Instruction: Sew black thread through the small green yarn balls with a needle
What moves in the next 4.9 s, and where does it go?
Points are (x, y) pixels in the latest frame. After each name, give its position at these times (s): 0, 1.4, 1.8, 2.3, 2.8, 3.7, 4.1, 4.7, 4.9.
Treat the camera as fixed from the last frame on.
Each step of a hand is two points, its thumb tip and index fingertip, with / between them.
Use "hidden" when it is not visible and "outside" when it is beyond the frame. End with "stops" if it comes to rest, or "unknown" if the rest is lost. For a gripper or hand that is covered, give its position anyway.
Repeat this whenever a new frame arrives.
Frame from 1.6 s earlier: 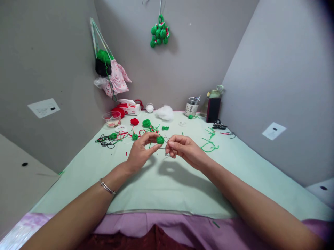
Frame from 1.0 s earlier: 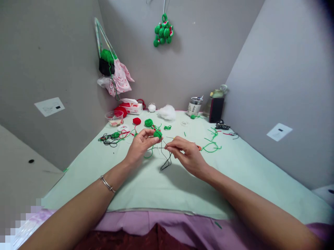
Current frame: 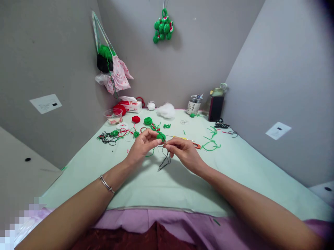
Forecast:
small green yarn ball: (161, 138) (161, 143) (154, 140) (162, 142) (162, 141) (163, 146) (164, 149) (156, 147) (159, 144)
black thread: (165, 160) (170, 145) (201, 122) (168, 157) (168, 157) (172, 159) (169, 154) (218, 128) (201, 144)
sewing needle: (164, 142) hidden (268, 93) (168, 146) (167, 145) (167, 145) (187, 134) (234, 107) (254, 96)
left hand: (162, 140)/(158, 136) (162, 147)/(163, 141) (155, 145)/(156, 139) (163, 147)/(161, 140) (163, 146)/(161, 139) (165, 150)/(164, 145) (164, 153)/(166, 148) (154, 151)/(158, 147) (157, 149)/(160, 142)
right hand: (166, 146)/(165, 150) (185, 126)/(184, 128) (264, 97)/(265, 101) (172, 143)/(170, 147) (172, 147)/(170, 151) (168, 147)/(168, 147) (182, 130)/(182, 134) (289, 96)/(295, 108) (249, 102)/(252, 108)

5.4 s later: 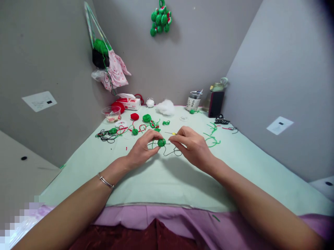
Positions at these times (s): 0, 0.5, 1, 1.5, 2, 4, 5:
small green yarn ball: (161, 143) (162, 145) (163, 146) (162, 145) (163, 147) (150, 130) (158, 133)
black thread: (173, 151) (173, 152) (174, 152) (174, 152) (174, 152) (178, 173) (163, 155)
left hand: (159, 146)/(163, 140) (158, 147)/(164, 143) (162, 150)/(163, 144) (163, 150)/(162, 144) (166, 151)/(163, 144) (154, 135)/(154, 125) (158, 136)/(156, 130)
right hand: (174, 139)/(170, 143) (175, 140)/(171, 145) (173, 142)/(169, 144) (171, 143)/(169, 144) (171, 144)/(168, 145) (218, 135)/(214, 142) (166, 142)/(164, 144)

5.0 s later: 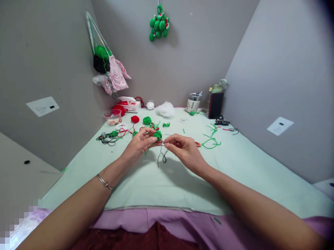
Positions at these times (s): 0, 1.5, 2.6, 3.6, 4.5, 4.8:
small green yarn ball: (158, 135) (158, 139) (151, 138) (155, 139) stops
left hand: (158, 138)/(155, 133) (162, 144)/(159, 135) (153, 143)/(155, 133) (160, 145)/(158, 138) (156, 142)/(154, 133) (157, 143)/(156, 135)
right hand: (165, 144)/(164, 146) (165, 143)/(165, 142) (159, 148)/(161, 150) (162, 144)/(164, 146) (168, 144)/(165, 140) (167, 146)/(164, 146)

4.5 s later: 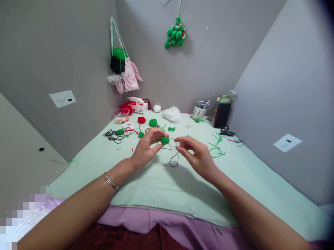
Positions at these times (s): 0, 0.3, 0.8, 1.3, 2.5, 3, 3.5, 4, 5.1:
small green yarn ball: (165, 140) (165, 142) (166, 142) (167, 144) (167, 143) (168, 144) (169, 145) (173, 152) (170, 148)
black thread: (173, 158) (174, 155) (176, 159) (174, 158) (172, 162) (172, 163) (171, 163) (174, 165) (190, 141)
sewing needle: (174, 142) (171, 148) (170, 148) (170, 148) (169, 148) (170, 148) (170, 149) (174, 146) hidden
left hand: (165, 144)/(164, 135) (165, 146)/(166, 137) (165, 147)/(167, 139) (168, 147)/(166, 139) (168, 147)/(165, 139) (169, 148)/(169, 141) (167, 149)/(170, 146) (172, 156)/(176, 152) (170, 153)/(169, 145)
right hand: (177, 147)/(174, 144) (176, 150)/(172, 149) (173, 150)/(171, 152) (171, 150)/(170, 151) (171, 151)/(170, 152) (169, 150)/(171, 154) (170, 152)/(172, 153) (176, 146)/(174, 148) (214, 121)/(220, 128)

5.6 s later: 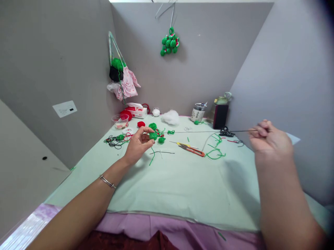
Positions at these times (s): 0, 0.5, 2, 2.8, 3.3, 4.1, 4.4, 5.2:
small green yarn ball: (153, 136) (165, 147) (165, 142) (167, 146) (168, 147) (166, 151) (164, 149) (167, 149)
black thread: (204, 132) (180, 154) (178, 161) (177, 161) (174, 163) (182, 149) (205, 137) (174, 161)
sewing needle: hidden hidden (168, 150) (170, 150) (170, 151) (238, 126) (271, 113) (173, 152)
left hand: (155, 141)/(153, 134) (167, 152)/(162, 145) (165, 145)/(162, 141) (166, 146)/(163, 145) (169, 150)/(165, 145) (169, 155)/(167, 149) (165, 154)/(164, 148) (168, 151)/(167, 146)
right hand: (260, 119)/(266, 125) (196, 130)/(196, 131) (171, 152)/(169, 153) (172, 152)/(170, 153) (170, 153)/(173, 152) (206, 126)/(206, 130) (262, 114)/(264, 118) (177, 153)/(175, 156)

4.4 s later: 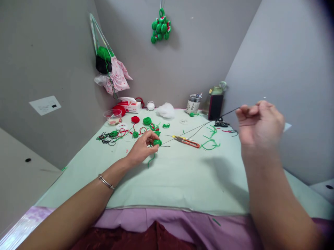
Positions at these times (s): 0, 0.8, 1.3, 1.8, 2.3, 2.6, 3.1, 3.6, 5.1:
small green yarn ball: (158, 143) (160, 143) (161, 143) (162, 144) (163, 148) (156, 145) (159, 143) (161, 145) (162, 147)
black thread: (198, 128) (168, 155) (171, 157) (170, 157) (171, 158) (187, 132) (172, 151) (168, 158) (168, 161)
sewing needle: (264, 99) (166, 145) (165, 145) (164, 146) (168, 144) (172, 140) (178, 134) (167, 145) hidden
left hand: (159, 147)/(158, 142) (162, 144)/(160, 139) (163, 145)/(160, 140) (164, 146)/(160, 142) (164, 151)/(165, 146) (157, 149)/(160, 143) (161, 148)/(161, 140) (162, 149)/(163, 142) (167, 150)/(163, 147)
right hand: (255, 101)/(257, 104) (171, 146)/(169, 149) (169, 147)/(168, 150) (164, 146)/(170, 150) (170, 140)/(172, 143) (234, 103)/(233, 110) (184, 133)/(182, 134) (172, 143)/(169, 147) (167, 146)/(165, 147)

